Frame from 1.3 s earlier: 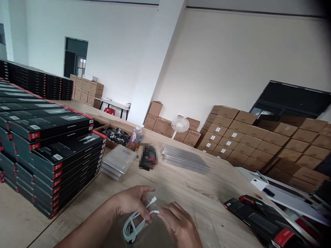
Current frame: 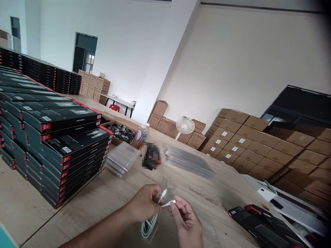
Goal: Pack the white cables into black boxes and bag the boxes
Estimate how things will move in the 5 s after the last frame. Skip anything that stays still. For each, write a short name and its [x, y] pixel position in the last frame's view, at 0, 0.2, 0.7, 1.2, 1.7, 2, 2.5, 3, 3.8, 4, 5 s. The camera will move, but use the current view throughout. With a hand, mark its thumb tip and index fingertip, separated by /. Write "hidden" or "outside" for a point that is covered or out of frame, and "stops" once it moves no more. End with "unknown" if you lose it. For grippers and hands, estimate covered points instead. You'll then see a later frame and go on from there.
white coiled cable: [152, 220] [153, 227] [154, 230] [158, 225] [158, 223] [160, 214] [158, 225] [162, 235] [162, 235] [163, 233] hidden
clear plastic tray: [156, 212] [157, 217] [160, 221] [158, 219] [159, 219] [160, 207] [158, 222] [162, 232] [162, 232] [165, 231] hidden
black box with red stripe: hidden hidden hidden hidden hidden hidden outside outside [159, 174] [158, 183] [162, 190]
left hand: [162, 211]/[168, 198] [166, 218]/[172, 210] [173, 230]/[175, 217] [171, 213]/[171, 200] [164, 209]/[155, 185] [164, 199]/[155, 179] [166, 212]/[157, 189] [162, 208]/[158, 190] [158, 187]/[154, 166] [154, 191]/[157, 170] [160, 200]/[161, 177]
right hand: [171, 203]/[172, 198] [171, 204]/[171, 201] [175, 202]/[178, 189] [191, 200]/[189, 192] [183, 207]/[182, 198] [162, 215]/[162, 195] [187, 206]/[187, 200] outside/[276, 244] [182, 222]/[162, 199] [182, 226]/[167, 210] [173, 197]/[191, 177]

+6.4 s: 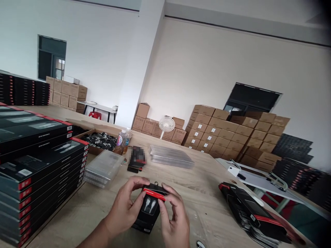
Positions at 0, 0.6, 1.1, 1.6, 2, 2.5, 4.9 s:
black box with red stripe: [148, 209] [150, 212] [150, 207] [148, 218] [141, 213] [143, 205] [61, 140]
left hand: [143, 190]/[147, 184] [148, 190]/[154, 191] [146, 194]/[150, 179] [155, 206]/[156, 196] [148, 194]/[146, 188] [141, 186]/[141, 181] unknown
right hand: [163, 202]/[163, 196] [164, 196]/[162, 194] [164, 195]/[162, 189] [167, 194]/[166, 188] [150, 208]/[152, 188] [147, 211]/[150, 188] [24, 182]/[30, 152]

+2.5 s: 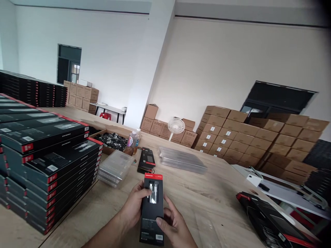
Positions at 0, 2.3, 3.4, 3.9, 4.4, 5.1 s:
black box with red stripe: [153, 209] [70, 141] stops
white coiled cable: hidden hidden outside outside outside [155, 204]
right hand: [159, 216]/[161, 192] [52, 179]/[56, 151] unknown

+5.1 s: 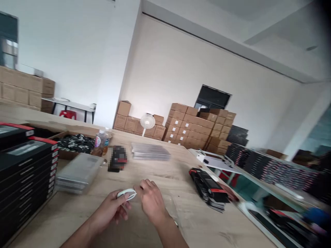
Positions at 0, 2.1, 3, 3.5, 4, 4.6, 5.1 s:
white coiled cable: [126, 195] [126, 186] [137, 192] [131, 189] [133, 191] [141, 189] [139, 188]
left hand: [129, 190]/[132, 195] [128, 188]/[125, 188] [130, 188]/[126, 203] [127, 185]/[120, 198] [129, 186]/[125, 200] [130, 187]/[136, 198] [134, 197]/[131, 198]

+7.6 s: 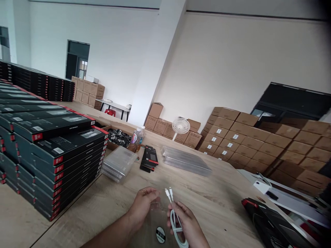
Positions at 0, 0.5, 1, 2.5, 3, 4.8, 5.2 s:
white coiled cable: [176, 224] [169, 221] [163, 221] [161, 223] [153, 201] [149, 223] [155, 209]
clear plastic tray: [159, 224] [163, 219] [160, 211] [159, 215] [150, 199] [148, 219] [156, 202]
left hand: [160, 192]/[160, 195] [162, 194]/[154, 175] [159, 197]/[158, 193] [166, 195]/[161, 196] [147, 177]/[143, 180] [156, 191]/[151, 188] [158, 196]/[157, 182]
right hand: [171, 201]/[169, 207] [163, 199]/[165, 210] [159, 199]/[161, 213] [166, 206]/[161, 210] [161, 209]/[163, 202] [151, 206]/[149, 198] [157, 203]/[156, 195]

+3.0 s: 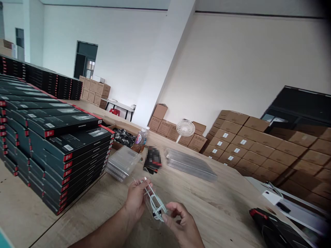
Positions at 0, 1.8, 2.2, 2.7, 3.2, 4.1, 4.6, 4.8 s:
white coiled cable: [157, 204] [152, 226] [159, 212] [159, 215] [175, 225] stops
clear plastic tray: [154, 202] [152, 222] [160, 206] [161, 207] [178, 223] stops
black box with red stripe: hidden hidden hidden hidden [305, 243] [305, 243] [218, 219] [181, 208]
left hand: [151, 179]/[147, 181] [160, 194]/[155, 191] [162, 200]/[161, 185] [163, 202]/[161, 183] [126, 168]/[132, 164] [132, 180]/[139, 173] [148, 203]/[161, 191] [149, 212]/[156, 184]
right hand: [165, 213]/[166, 205] [154, 209]/[153, 201] [161, 206]/[160, 198] [163, 204]/[162, 195] [179, 204]/[186, 199] [243, 235]/[238, 231] unknown

